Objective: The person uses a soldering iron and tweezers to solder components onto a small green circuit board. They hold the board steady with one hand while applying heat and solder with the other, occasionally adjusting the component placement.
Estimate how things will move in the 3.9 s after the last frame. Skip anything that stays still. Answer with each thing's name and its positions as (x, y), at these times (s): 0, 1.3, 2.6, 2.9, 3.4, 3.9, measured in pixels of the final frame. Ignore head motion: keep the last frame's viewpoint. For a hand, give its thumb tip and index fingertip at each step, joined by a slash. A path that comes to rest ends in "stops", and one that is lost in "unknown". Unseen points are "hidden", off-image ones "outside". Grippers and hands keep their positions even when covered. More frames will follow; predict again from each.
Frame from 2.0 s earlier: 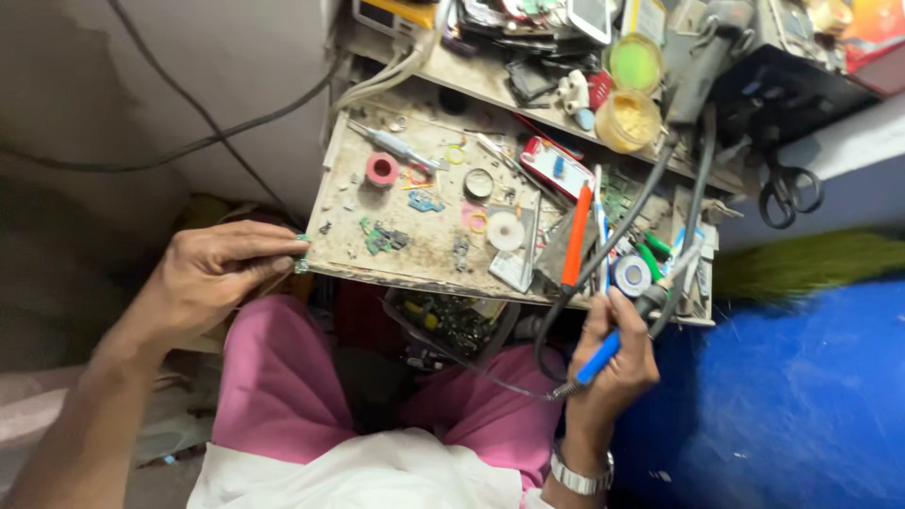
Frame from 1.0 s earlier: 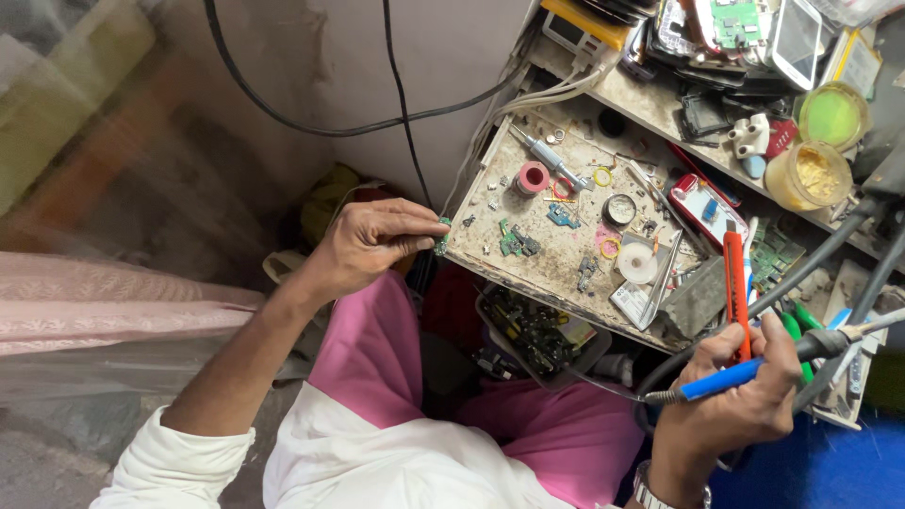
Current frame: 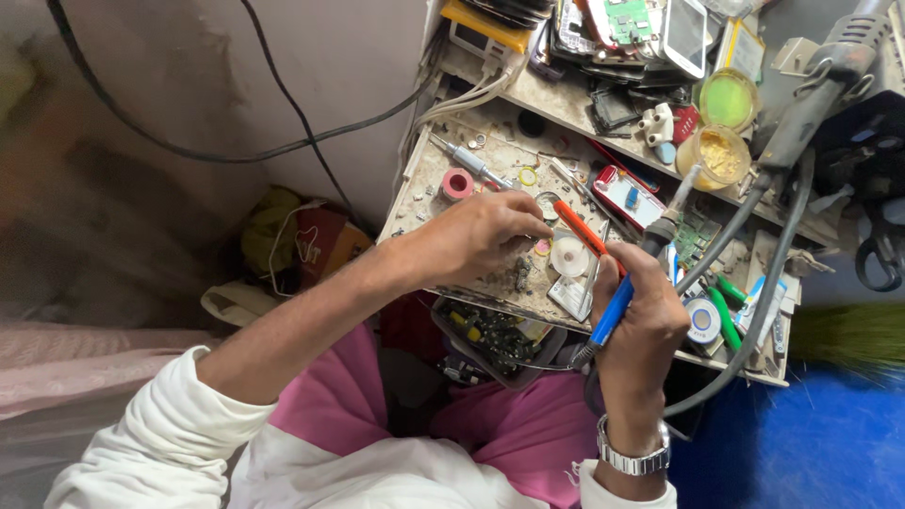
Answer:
blue-handled soldering iron: (635, 271) (541, 335) (477, 313) (473, 317) (481, 306) (475, 317)
small green circuit board: (544, 236) (352, 240) (342, 245) (337, 249) stops
orange craft knife: (588, 236) (466, 305) (412, 290) (407, 294) (411, 285) (407, 296)
left hand: (532, 250)/(552, 234) (344, 247)/(351, 235) (337, 249)/(343, 232) (333, 254)/(339, 236) stops
right hand: (606, 257)/(618, 246) (499, 332)/(520, 320) (440, 313)/(449, 302) (439, 315)/(446, 304) (443, 305)/(456, 294) (441, 320)/(451, 307)

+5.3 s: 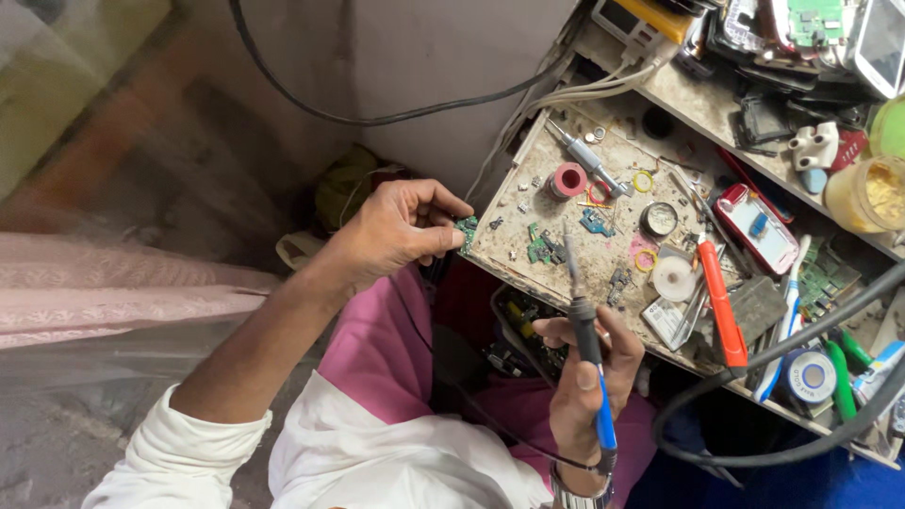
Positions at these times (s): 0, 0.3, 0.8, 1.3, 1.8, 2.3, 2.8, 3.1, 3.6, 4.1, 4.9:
blue-handled soldering iron: (591, 353) (561, 352) (544, 343) (541, 341) (541, 342) (542, 343) (538, 342) (542, 342) stops
right hand: (589, 368)/(606, 310) (544, 348)/(562, 321) (526, 330)/(536, 314) (523, 326)/(535, 310) (526, 326)/(536, 310) (528, 326)/(536, 310) (527, 322)/(533, 307) (531, 322)/(536, 309) stops

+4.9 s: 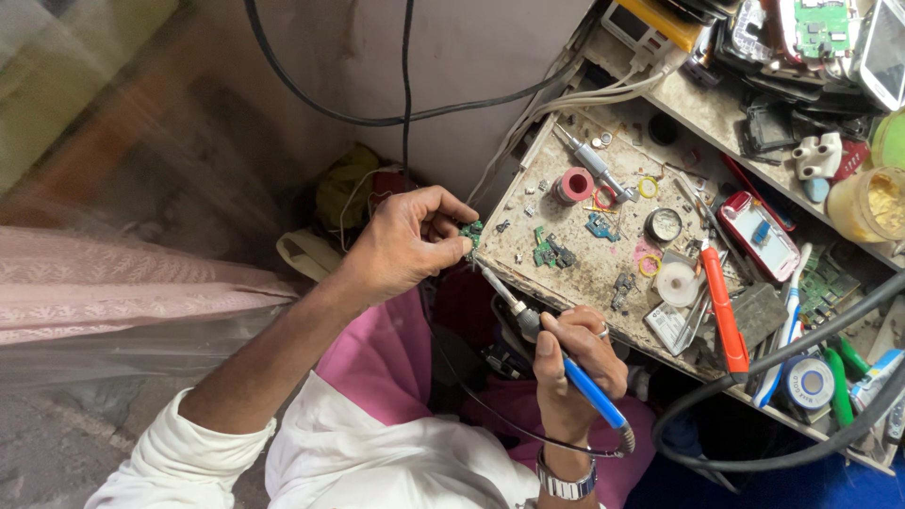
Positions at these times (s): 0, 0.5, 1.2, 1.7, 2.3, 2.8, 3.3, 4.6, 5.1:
blue-handled soldering iron: (554, 351) (556, 350) (570, 334) (565, 335) (566, 334) (563, 333) (568, 344) (572, 338) (563, 337)
right hand: (542, 330)/(548, 317) (543, 330)/(550, 316) (556, 314)/(558, 296) (549, 315)/(552, 297) (554, 315)/(556, 297) (552, 314)/(554, 296) (556, 324)/(556, 310) (562, 319)/(560, 303) (546, 320)/(550, 303)

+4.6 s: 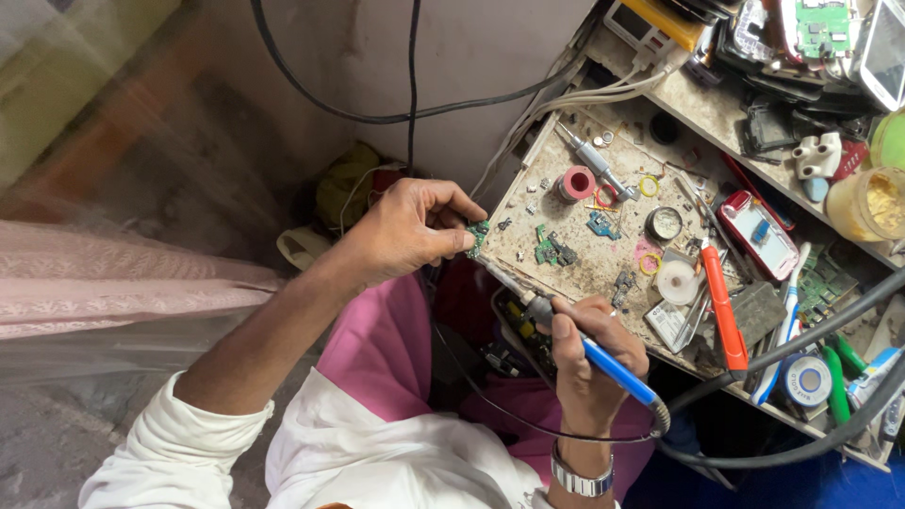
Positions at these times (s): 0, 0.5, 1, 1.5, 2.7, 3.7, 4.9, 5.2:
blue-handled soldering iron: (571, 335) (562, 334) (601, 349) (697, 439) (701, 426) (696, 433) (684, 411) (666, 405)
small green circuit board: (477, 236) (475, 236) (473, 237) (574, 290) (603, 286) (599, 278) (613, 271) (613, 271)
left hand: (472, 241)/(481, 223) (471, 239)/(481, 223) (469, 239)/(480, 219) (563, 306)/(576, 297) (600, 299)/(609, 277) (587, 304)/(618, 259) (616, 294)/(670, 224) (592, 286)/(643, 238)
right hand: (561, 316)/(559, 301) (546, 317)/(549, 300) (594, 332)/(586, 313) (699, 447)/(698, 387) (672, 425)/(694, 392) (674, 432)/(693, 397) (671, 411)/(691, 377) (645, 392)/(666, 373)

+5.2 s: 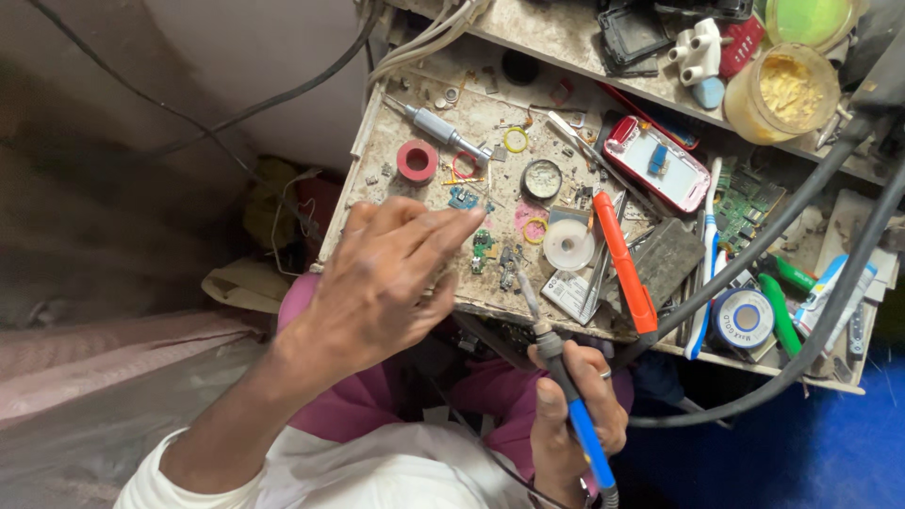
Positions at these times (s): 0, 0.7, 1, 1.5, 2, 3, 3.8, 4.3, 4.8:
blue-handled soldering iron: (570, 389) (566, 379) (677, 356) (674, 361) (643, 302) (640, 381) (606, 377) (598, 375) (670, 387)
orange craft knife: (624, 260) (624, 260) (624, 260) (643, 260) (593, 227) (572, 288) (545, 307) (542, 306) (625, 295)
left hand: (451, 276)/(475, 210) (460, 274)/(461, 255) (457, 277)/(459, 255) (457, 271)/(459, 251) (502, 187)/(530, 143) (459, 273)/(462, 252) (463, 279)/(473, 251) stops
right hand: (542, 380)/(569, 350) (542, 360)/(564, 340) (628, 336)/(661, 327) (652, 319)/(672, 310) (617, 278)/(633, 260) (615, 350)/(636, 340) (582, 356)/(590, 352) (572, 353)/(582, 348) (641, 353)/(664, 354)

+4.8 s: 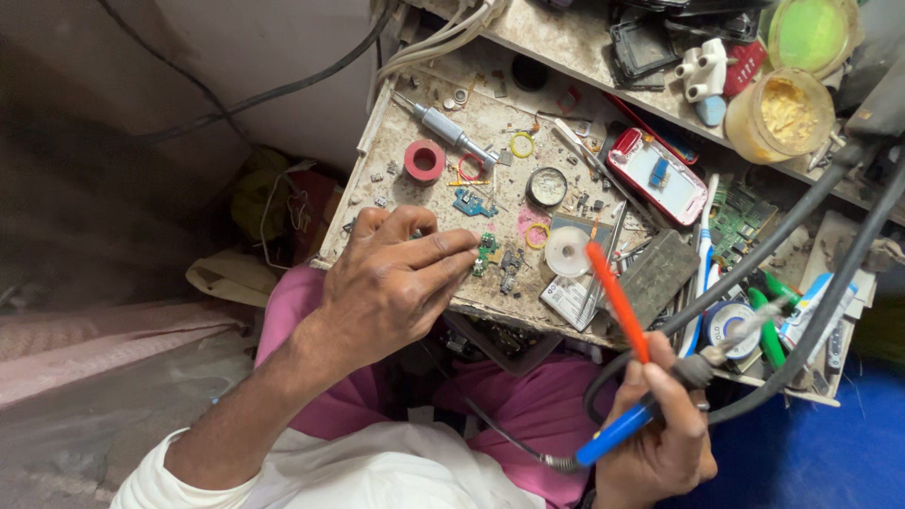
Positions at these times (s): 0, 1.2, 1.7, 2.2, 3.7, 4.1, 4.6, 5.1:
blue-handled soldering iron: (660, 396) (589, 386) (548, 436) (563, 434) (711, 470) (713, 470) (731, 476) (654, 384)
orange craft knife: (619, 304) (639, 272) stops
metal tweezers: (604, 263) (604, 263) (604, 263) (604, 263) hidden hidden (637, 287) (610, 338)
left hand: (467, 280)/(474, 255) (464, 276)/(471, 248) (466, 278)/(474, 251) (468, 278)/(475, 247) (603, 322)/(596, 304) (598, 313)/(587, 298) (651, 299)/(673, 296) (549, 431)/(576, 413)
right hand: (634, 362)/(657, 364) (610, 379)/(582, 350) (531, 418)/(561, 405) (548, 420)/(571, 402) (690, 474)/(728, 434) (693, 463)/(730, 429) (714, 473)/(751, 433) (613, 396)/(654, 351)

